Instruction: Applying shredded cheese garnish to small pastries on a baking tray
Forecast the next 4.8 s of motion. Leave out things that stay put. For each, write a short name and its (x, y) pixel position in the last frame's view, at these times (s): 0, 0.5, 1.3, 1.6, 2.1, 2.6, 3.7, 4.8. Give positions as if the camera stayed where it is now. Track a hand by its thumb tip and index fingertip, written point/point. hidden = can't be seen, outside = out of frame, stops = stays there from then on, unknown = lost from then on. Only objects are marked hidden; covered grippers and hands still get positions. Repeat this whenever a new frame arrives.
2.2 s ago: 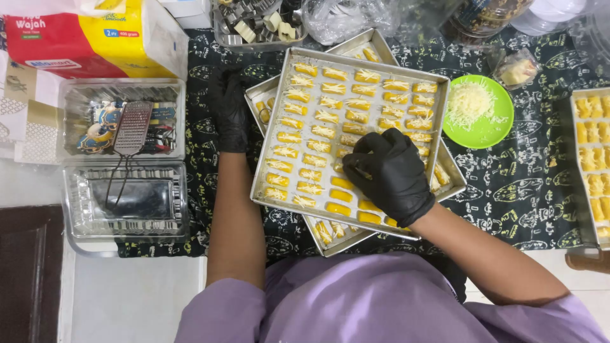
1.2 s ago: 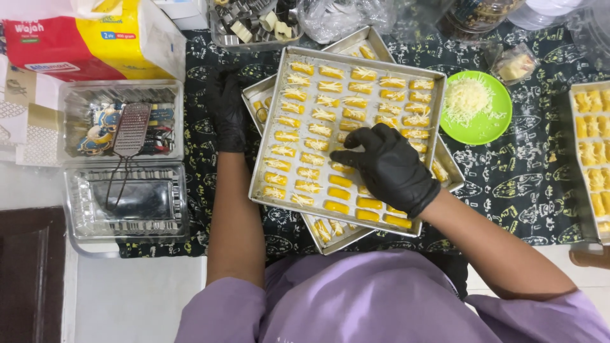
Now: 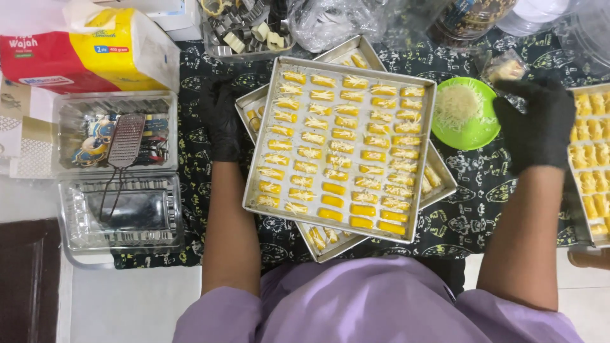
pinch of shredded cheese: hidden hidden hidden (515, 114) (515, 115) (516, 117) (391, 159) (330, 173)
left hand: (228, 87)/(230, 79) (228, 83)/(227, 77) (278, 102)/(277, 67) (277, 100)/(276, 68) (278, 100)/(277, 69) (279, 100)/(277, 69) stops
right hand: (498, 102)/(501, 79) (494, 113)/(484, 102) (484, 119)/(492, 114) (494, 109)/(498, 104) (473, 122)/(486, 108) (493, 108)/(501, 102) (397, 166)/(391, 156) (334, 173)/(335, 168)

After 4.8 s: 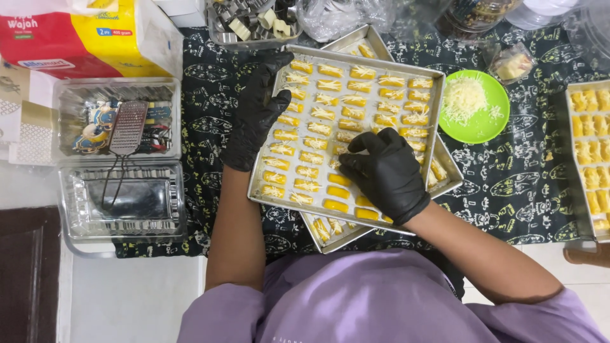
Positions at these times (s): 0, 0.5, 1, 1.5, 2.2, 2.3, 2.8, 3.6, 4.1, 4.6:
pinch of shredded cheese: (336, 165) (331, 177) (335, 178) stops
left hand: (289, 93)/(287, 61) (299, 92)/(290, 61) (301, 88)/(291, 60) (307, 86)/(288, 58) (301, 88)/(287, 59) (289, 88)/(289, 59) (286, 93)/(286, 56) stops
right hand: (341, 164)/(342, 160) (335, 178)/(336, 174) (342, 181)/(345, 177) (357, 192)/(347, 183) (403, 146)/(389, 145) (476, 103)/(474, 110) (470, 107)/(487, 99) (490, 101)/(495, 96) (489, 102)/(497, 97) (494, 109)/(501, 104)

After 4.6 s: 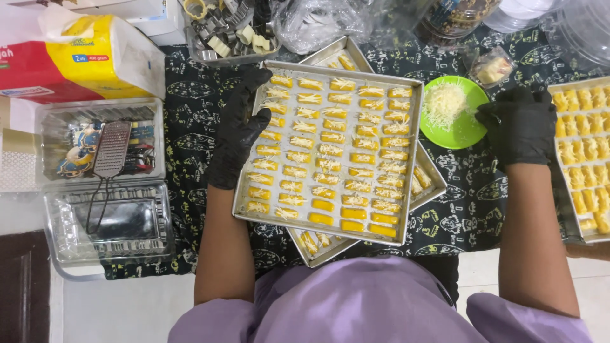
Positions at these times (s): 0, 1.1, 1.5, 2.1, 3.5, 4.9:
pinch of shredded cheese: hidden hidden hidden (512, 117) (353, 197) (329, 197)
right hand: (478, 115)/(485, 109) (474, 116)/(479, 107) (467, 121)/(484, 118) (488, 107)/(494, 104) (329, 196)/(329, 189) (319, 207)/(322, 204)

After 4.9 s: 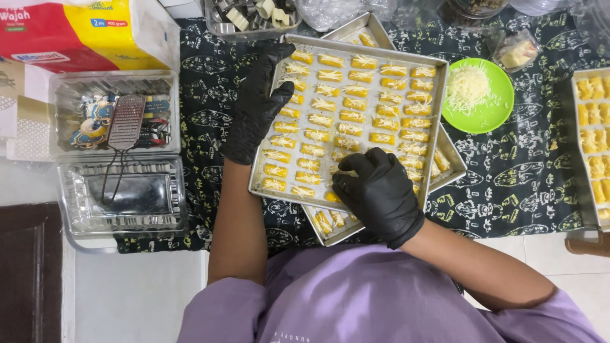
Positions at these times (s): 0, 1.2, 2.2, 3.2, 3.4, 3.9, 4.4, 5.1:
pinch of shredded cheese: (345, 173) (335, 184) stops
right hand: (336, 182)/(339, 179) (345, 180)/(349, 177) (367, 191)/(345, 180) (482, 92)/(494, 83) (496, 93)/(506, 88) (500, 101)/(507, 93) (498, 85)/(505, 79) (500, 105)/(511, 98)

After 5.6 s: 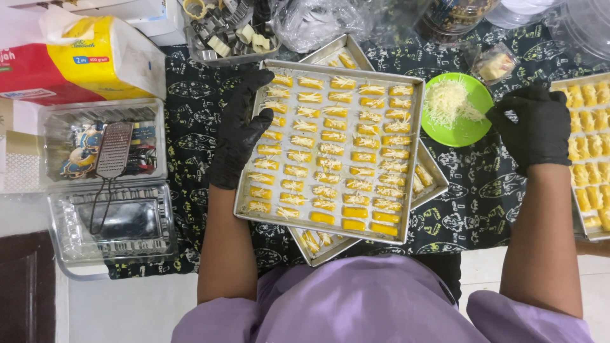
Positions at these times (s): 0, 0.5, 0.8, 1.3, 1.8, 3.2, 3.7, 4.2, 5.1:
pinch of shredded cheese: hidden hidden hidden hidden hidden (465, 128) (343, 194) (316, 219) (318, 221)
right hand: (490, 113)/(499, 107) (486, 114)/(497, 106) (477, 120)/(481, 108) (483, 112)/(489, 111) (470, 129)/(489, 117) (464, 132)/(459, 125) (348, 199)/(344, 193) (312, 223)/(312, 216) (326, 221)/(328, 218)

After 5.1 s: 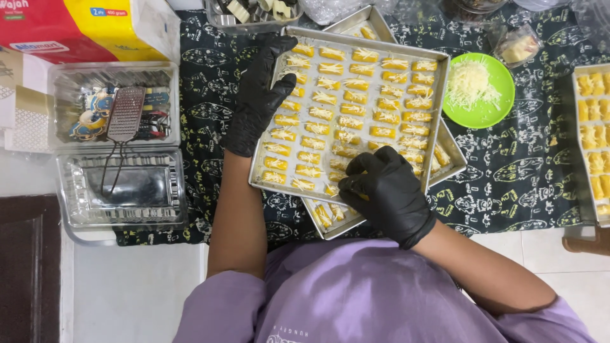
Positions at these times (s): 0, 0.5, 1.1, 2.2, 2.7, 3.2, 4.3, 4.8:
right hand: (342, 188)/(344, 187) (347, 190)/(348, 186) (348, 187)/(351, 185) (359, 195)/(346, 186) (385, 184)/(363, 178) (511, 88)/(512, 91) (494, 98)/(503, 83) (489, 95)/(499, 89)

